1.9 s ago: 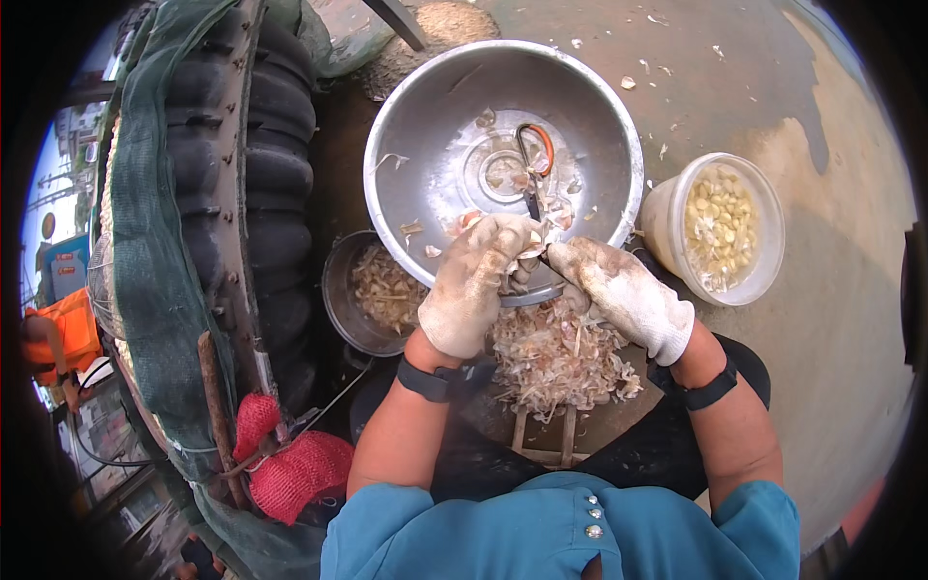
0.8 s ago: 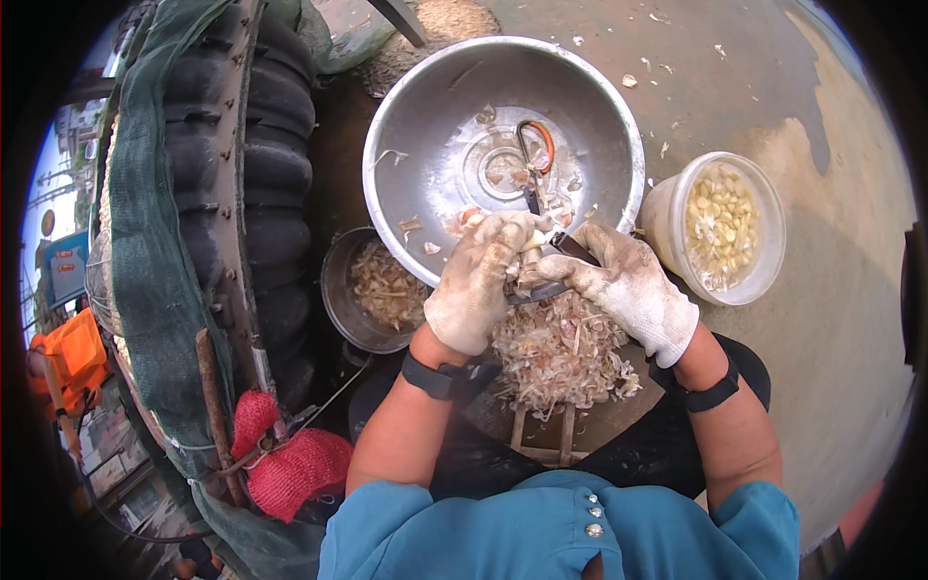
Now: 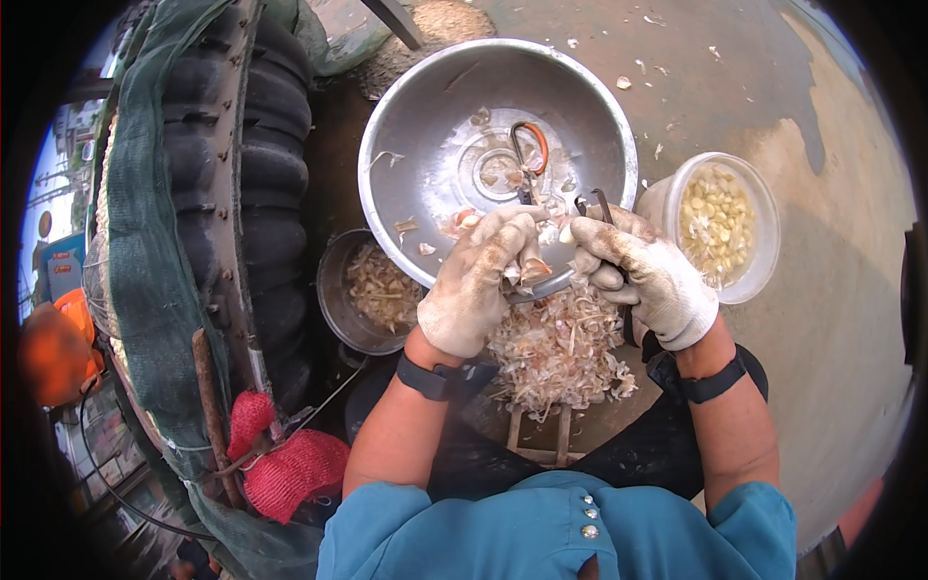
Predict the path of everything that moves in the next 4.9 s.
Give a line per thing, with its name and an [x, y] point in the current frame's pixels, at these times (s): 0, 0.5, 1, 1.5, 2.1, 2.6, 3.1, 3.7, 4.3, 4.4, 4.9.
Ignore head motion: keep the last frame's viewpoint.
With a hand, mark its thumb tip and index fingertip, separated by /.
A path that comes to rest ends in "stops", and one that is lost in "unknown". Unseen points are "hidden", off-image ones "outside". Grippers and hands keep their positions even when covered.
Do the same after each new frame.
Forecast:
small dark metal garlic cutter: [596, 210] [676, 191] [570, 231] [565, 247] [552, 258] [555, 248] [547, 250] [552, 249] [563, 246] [565, 246] [565, 256]
handful of garlic cloves: [528, 265] [537, 239] [537, 233] [533, 244] [538, 260] [533, 257] [528, 261] [519, 230] [530, 232] [536, 236] [545, 250]
left hand: [522, 247]/[546, 226] [544, 253]/[545, 223] [539, 245]/[542, 218] [536, 254]/[547, 229] [533, 245]/[552, 240] [528, 241]/[546, 225] [540, 254]/[544, 240] [523, 234]/[533, 206] [537, 253]/[539, 222] [534, 255]/[539, 223] [536, 264]/[546, 231]
right hand: [592, 228]/[575, 232] [655, 198]/[667, 191] [580, 256]/[575, 225] [569, 270]/[565, 230] [562, 279]/[553, 254] [562, 264]/[553, 267] [550, 270]/[546, 261] [552, 268]/[559, 263] [568, 271]/[576, 232] [570, 272]/[581, 231] [559, 274]/[580, 248]

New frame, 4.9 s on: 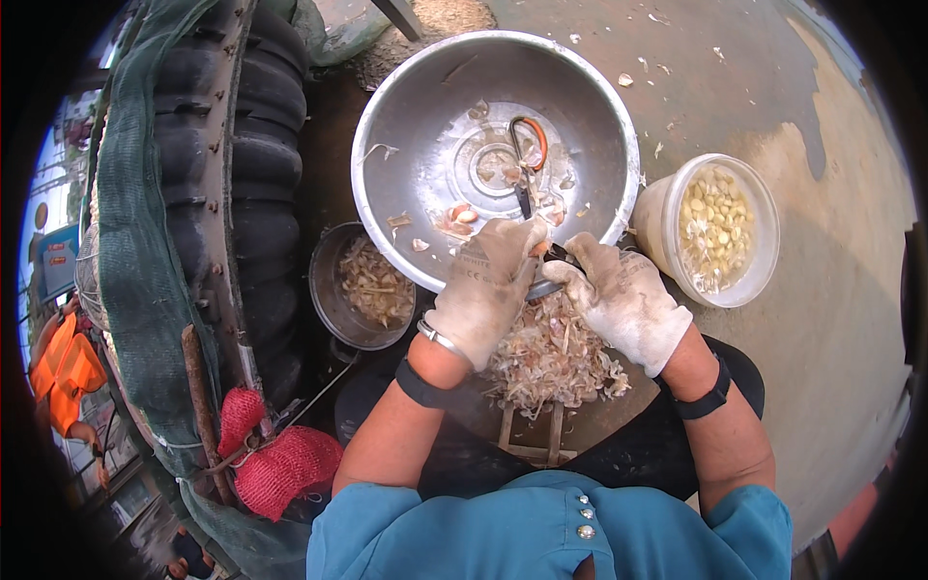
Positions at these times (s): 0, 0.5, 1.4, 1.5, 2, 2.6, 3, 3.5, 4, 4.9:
small dark metal garlic cutter: [560, 255] [554, 259] [587, 229] [584, 229] [583, 224] [582, 222] [583, 225] [574, 239] [587, 231] [581, 227]
handful of garlic cloves: [539, 248] [535, 258] [545, 242] [547, 246] [549, 250] [551, 255] [555, 243] [555, 248] [551, 251] [558, 241]
left hand: [530, 263]/[542, 229] [528, 277]/[542, 244] [544, 256]/[544, 246] [552, 261]/[549, 251] [542, 266]/[548, 269] [529, 252]/[544, 248] [534, 246]/[538, 237] [537, 253]/[544, 251] [522, 250]/[536, 242] [549, 273]/[546, 259]
right hand: [554, 274]/[575, 247] [570, 274]/[569, 256] [566, 246]/[578, 226] [570, 245]/[571, 219] [569, 245]/[551, 245] [567, 236]/[554, 254] [558, 252]/[553, 234] [551, 269]/[564, 228] [552, 261]/[556, 240] [562, 250]/[557, 249]

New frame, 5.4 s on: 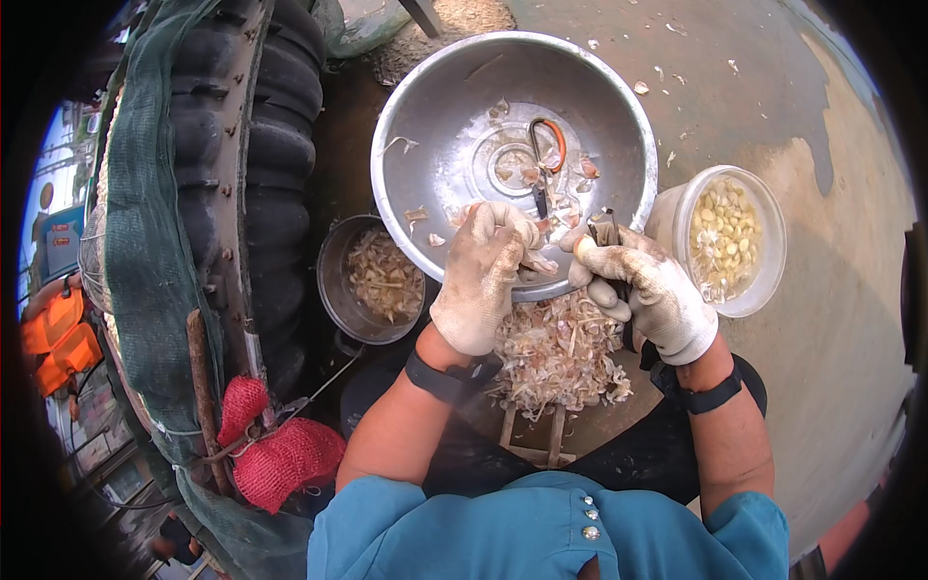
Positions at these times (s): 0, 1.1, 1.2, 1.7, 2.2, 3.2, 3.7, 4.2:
small dark metal garlic cutter: [605, 233] [591, 249] [587, 254] [601, 237] [597, 239] [615, 273] [621, 271] [609, 230]
handful of garlic cloves: [542, 264] [543, 285] [541, 286] [563, 257] [551, 268] [577, 244] [583, 247] [578, 238]
left hand: [528, 235]/[533, 239] [558, 257]/[557, 261] [562, 257]/[561, 262] [550, 245]/[561, 258] [549, 247]/[559, 255] [577, 268]/[567, 267] [577, 271]/[577, 274] [552, 263]/[565, 271]
right hand: [595, 245]/[569, 247] [578, 268]/[570, 231] [576, 271]/[571, 232] [578, 253]/[568, 242] [576, 254]/[565, 246] [600, 236]/[586, 250] [606, 231]/[589, 248] [590, 246]/[578, 244]

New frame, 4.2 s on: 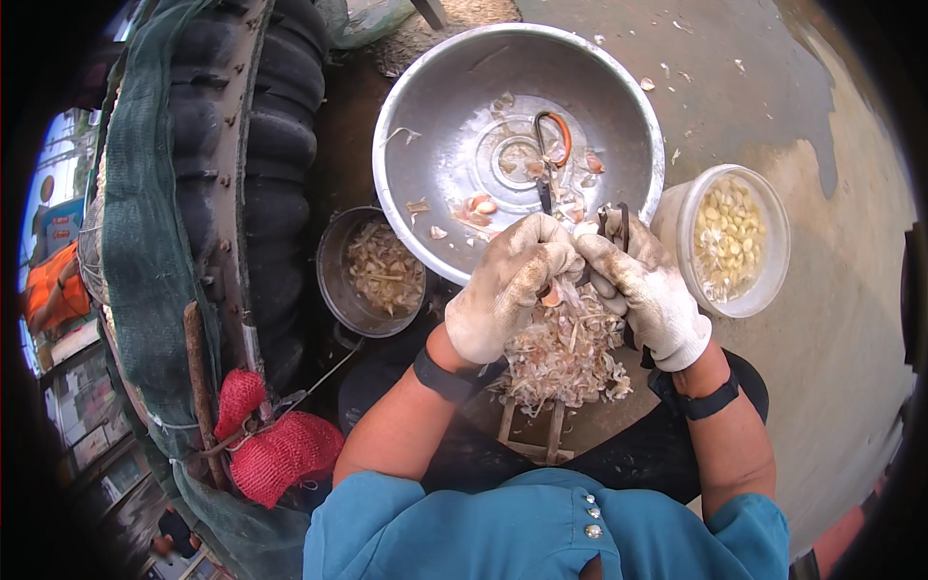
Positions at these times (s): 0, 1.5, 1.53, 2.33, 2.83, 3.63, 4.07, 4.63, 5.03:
small dark metal garlic cutter: [615, 226] [600, 246] [600, 246] [612, 232] [692, 188] [687, 198] [686, 208] [625, 226] [623, 224]
handful of garlic cloves: [583, 233] [574, 256] [575, 256] [586, 247] hidden hidden hidden hidden hidden
pink-skinned garlic clove: hidden hidden hidden hidden [527, 237] hidden hidden [580, 237] [581, 222]
left hand: [557, 258]/[568, 267] [562, 256]/[568, 240] [563, 257]/[568, 242] [561, 258]/[548, 266] [601, 354]/[627, 333] [533, 236]/[536, 217] [565, 264]/[558, 255] [583, 261]/[589, 219] [591, 249]/[586, 206]
right hand: [595, 242]/[583, 239] [572, 276]/[583, 238] [572, 278]/[585, 238] [578, 263]/[583, 236] [672, 196]/[664, 193] [677, 207]/[681, 193] [667, 215]/[678, 198] [605, 239]/[601, 232] [609, 229]/[585, 241]

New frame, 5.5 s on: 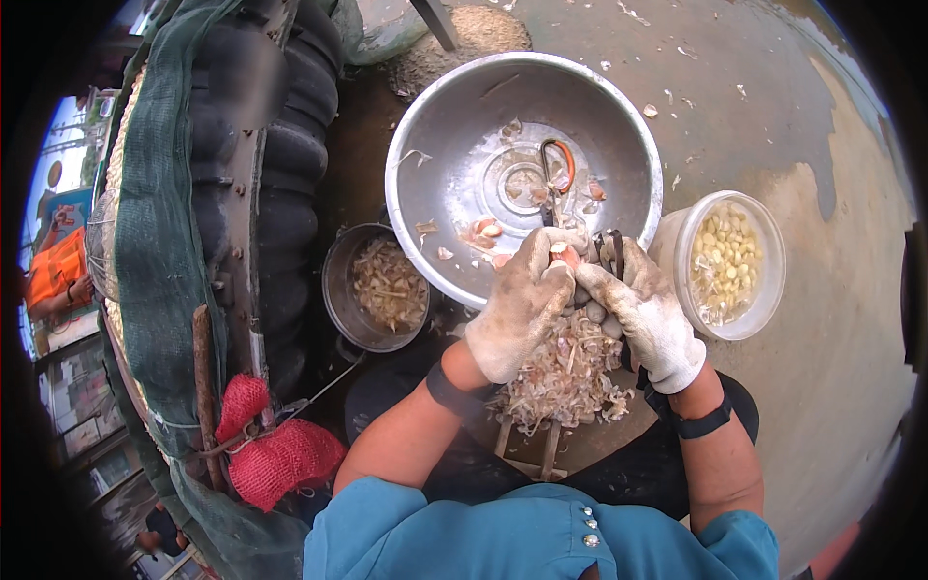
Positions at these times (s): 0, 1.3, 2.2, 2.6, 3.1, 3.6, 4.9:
small dark metal garlic cutter: [609, 252] [612, 268] hidden hidden hidden [599, 483] [553, 501]
pink-skinned garlic clove: [563, 257] hidden hidden hidden hidden [533, 466] [540, 498]
left hand: [571, 263]/[582, 256] [595, 289]/[581, 253] [584, 381]/[582, 354] [570, 406]/[561, 392] [561, 460]/[588, 435] [529, 488]/[549, 465] [524, 523]/[533, 508]
right hand: [585, 267]/[583, 265] [590, 273]/[583, 275] [581, 396]/[585, 400] [581, 444]/[581, 439] [566, 455]/[572, 446] [568, 493]/[563, 474] [553, 523]/[546, 497]

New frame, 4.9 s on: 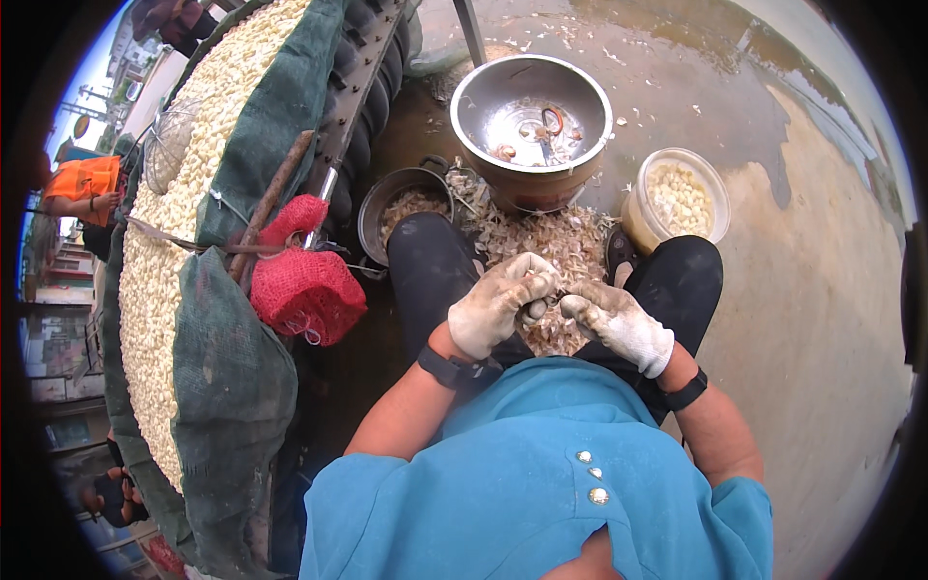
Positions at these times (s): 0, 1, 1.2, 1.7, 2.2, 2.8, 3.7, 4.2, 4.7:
pink-skinned garlic clove: [555, 287] hidden hidden [545, 271] [547, 276] hidden hidden [546, 295] [538, 280]
left hand: [547, 279]/[552, 288] [542, 273]/[560, 282] [538, 267]/[560, 267] [542, 268]/[549, 256] [550, 289]/[555, 263] [541, 299]/[553, 281] [544, 301]/[552, 284] [546, 299]/[556, 279] [534, 283]/[549, 270]
right hand: [571, 306]/[559, 305] [574, 294]/[559, 305] [571, 295]/[555, 301] [575, 304]/[569, 315] [593, 296]/[583, 289] [580, 312]/[580, 309] [572, 300]/[570, 301] [575, 306]/[567, 304] [569, 299]/[568, 296]

